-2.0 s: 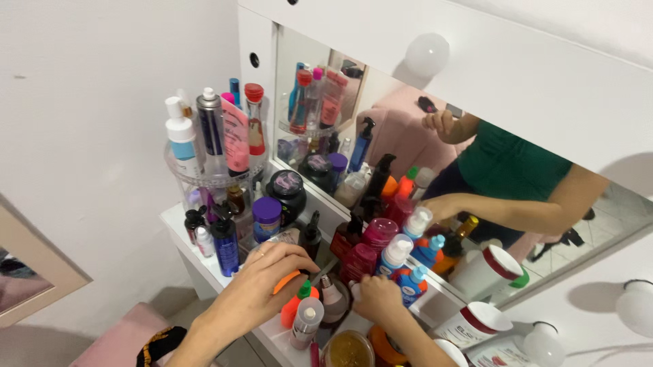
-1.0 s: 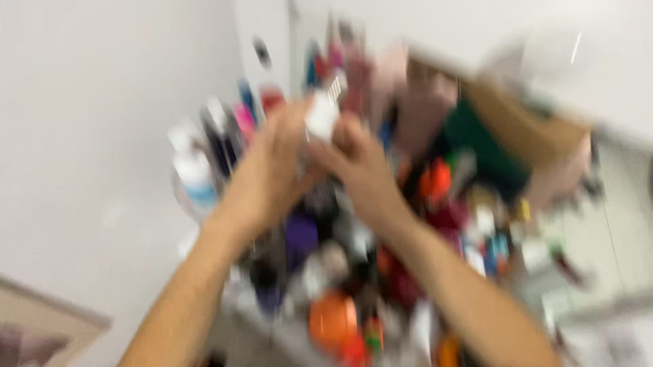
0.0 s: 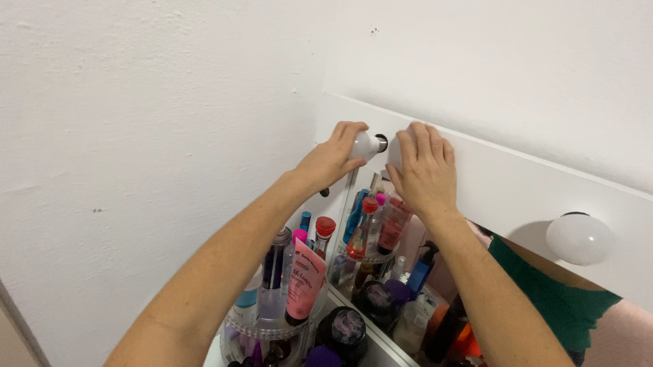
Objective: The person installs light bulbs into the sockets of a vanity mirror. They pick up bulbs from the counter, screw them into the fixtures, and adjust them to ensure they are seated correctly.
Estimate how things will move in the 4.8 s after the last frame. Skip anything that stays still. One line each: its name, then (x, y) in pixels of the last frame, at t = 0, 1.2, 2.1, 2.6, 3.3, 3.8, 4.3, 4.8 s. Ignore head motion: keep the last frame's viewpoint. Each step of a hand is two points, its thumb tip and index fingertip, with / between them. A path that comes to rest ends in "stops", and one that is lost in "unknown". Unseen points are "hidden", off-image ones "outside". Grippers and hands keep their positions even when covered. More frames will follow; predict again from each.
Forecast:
white LED light bulb: (364, 146) (366, 149) (368, 150) (370, 151) (369, 151) (376, 151) stops
left hand: (364, 163)/(364, 129) (368, 164)/(376, 129) (375, 156)/(374, 127) (379, 165)/(370, 129) (370, 172)/(367, 130) (371, 174)/(386, 129) (382, 150)/(369, 123) (382, 157)/(366, 115)
right hand: (389, 169)/(399, 135) (388, 176)/(402, 127) (390, 183)/(401, 127) stops

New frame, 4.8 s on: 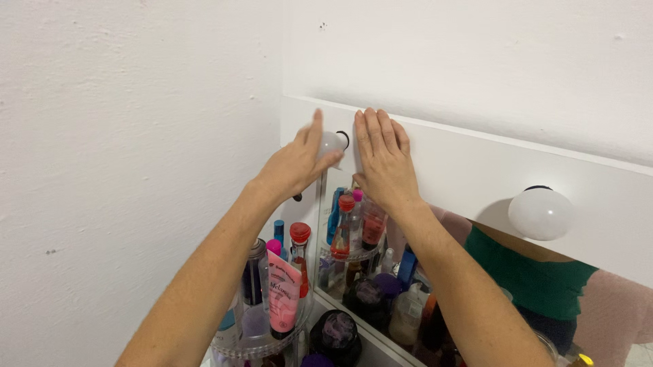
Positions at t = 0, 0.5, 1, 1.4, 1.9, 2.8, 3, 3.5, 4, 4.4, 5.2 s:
left hand: (340, 154)/(318, 113) (339, 153)/(329, 129) (341, 157)/(319, 128) (341, 160)/(326, 127) (340, 162)/(328, 129) (340, 272)/(349, 242) (357, 363)/(371, 334) outside outside outside outside/(365, 366)
right hand: (358, 176)/(360, 115) (357, 179)/(359, 116) (357, 178)/(360, 116) (358, 177)/(360, 117) (359, 180)/(360, 117) (376, 251)/(375, 221) outside/(418, 335) outside outside outside outside

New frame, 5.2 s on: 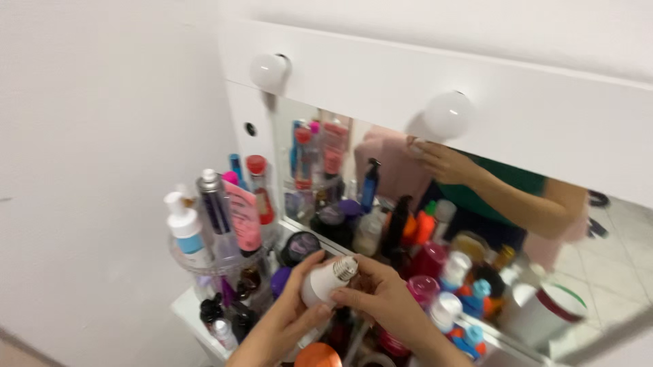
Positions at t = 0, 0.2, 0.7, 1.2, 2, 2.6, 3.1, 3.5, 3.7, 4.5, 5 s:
white LED light bulb: (326, 282) (291, 260) (226, 239) (208, 122) (254, 138) (254, 137) (252, 137) (253, 141) (253, 139) (248, 141) (245, 139)
left hand: (331, 303)/(322, 253) (291, 283)/(290, 235) (227, 257)/(229, 213) (217, 146)/(201, 112) (255, 149)/(241, 136) (260, 151)/(245, 129) (254, 137)/(247, 134) (261, 147)/(247, 134) (260, 140)/(253, 139) (253, 137)/(247, 139) (247, 149)/(240, 135)
right hand: (336, 293)/(330, 270) (301, 274)/(300, 241) (238, 261)/(227, 219) (295, 126)/(293, 104) (341, 95)/(350, 97) (340, 98)/(349, 102) (340, 97)/(348, 102) (338, 97)/(346, 102) (338, 97)/(346, 100) (336, 97)/(344, 102) (336, 106)/(345, 107)

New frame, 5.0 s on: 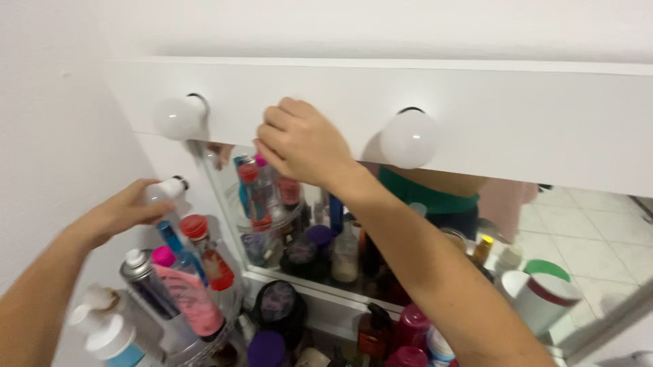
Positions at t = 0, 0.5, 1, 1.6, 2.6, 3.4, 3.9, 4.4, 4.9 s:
left hand: (169, 205)/(157, 187) (165, 197)/(154, 190) (170, 203)/(156, 193) (160, 190)/(158, 192) (162, 194)/(161, 206) (168, 199)/(153, 187) (173, 202)/(150, 190) (168, 198)/(146, 190) (173, 195)/(155, 200)
right hand: (258, 143)/(269, 140) (265, 168)/(269, 157) (301, 258)/(300, 247) (177, 210)/(174, 192) (166, 220)/(170, 196) (232, 230)/(219, 203) (365, 235)/(360, 219) (319, 264)/(313, 255) (216, 233)/(216, 227)

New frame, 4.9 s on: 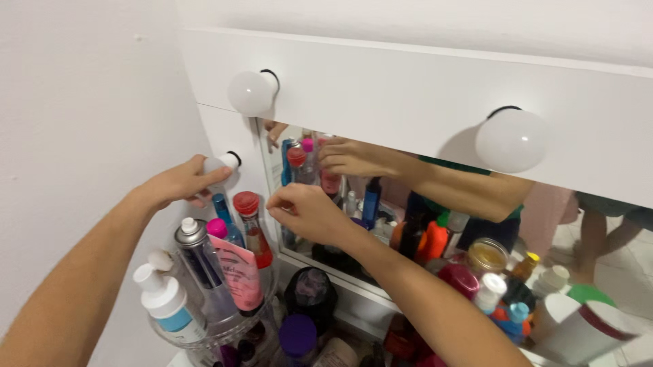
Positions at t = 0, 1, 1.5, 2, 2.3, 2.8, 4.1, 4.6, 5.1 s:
left hand: (230, 171)/(209, 173) (226, 167)/(220, 166) (218, 166)/(216, 171) (223, 173)/(210, 164) (221, 173)/(207, 174) (225, 171)/(213, 170) (229, 166)/(222, 174) (240, 167)/(231, 161) (354, 288)/(356, 258)
right hand: (272, 213)/(272, 208) (267, 203)/(266, 200) (270, 205)/(269, 203) (279, 210)/(278, 206) (286, 211)/(285, 205) (294, 212)/(292, 207) (233, 178)/(239, 164) (244, 192)/(248, 163) (427, 318)/(413, 285)

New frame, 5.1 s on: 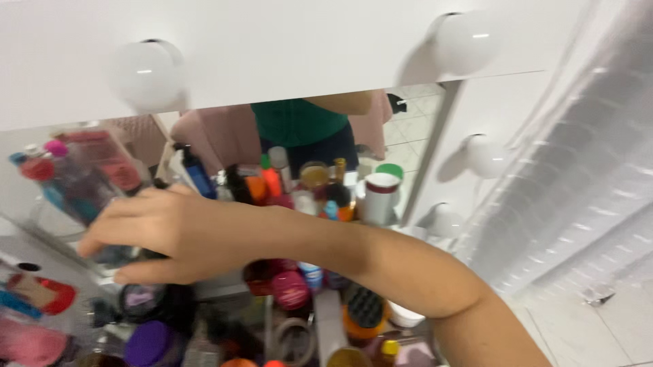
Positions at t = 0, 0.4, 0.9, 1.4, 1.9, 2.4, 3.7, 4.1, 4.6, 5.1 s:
left hand: (136, 277)/(132, 248) (243, 341)/(247, 314) (434, 307)/(427, 270) (383, 313)/(365, 258) (393, 313)/(373, 267) (422, 307)/(420, 277) (415, 307)/(415, 298) (413, 307)/(413, 299) (412, 306)/(413, 297) (415, 312)/(414, 299)
right hand: (127, 280)/(97, 259) (490, 292)/(470, 276) (494, 281)/(481, 273) (455, 252)/(459, 230) (435, 215)/(451, 213) (434, 213)/(452, 212) (433, 225)/(451, 205) (429, 222)/(447, 204) (432, 224)/(452, 201) (436, 229)/(441, 203)

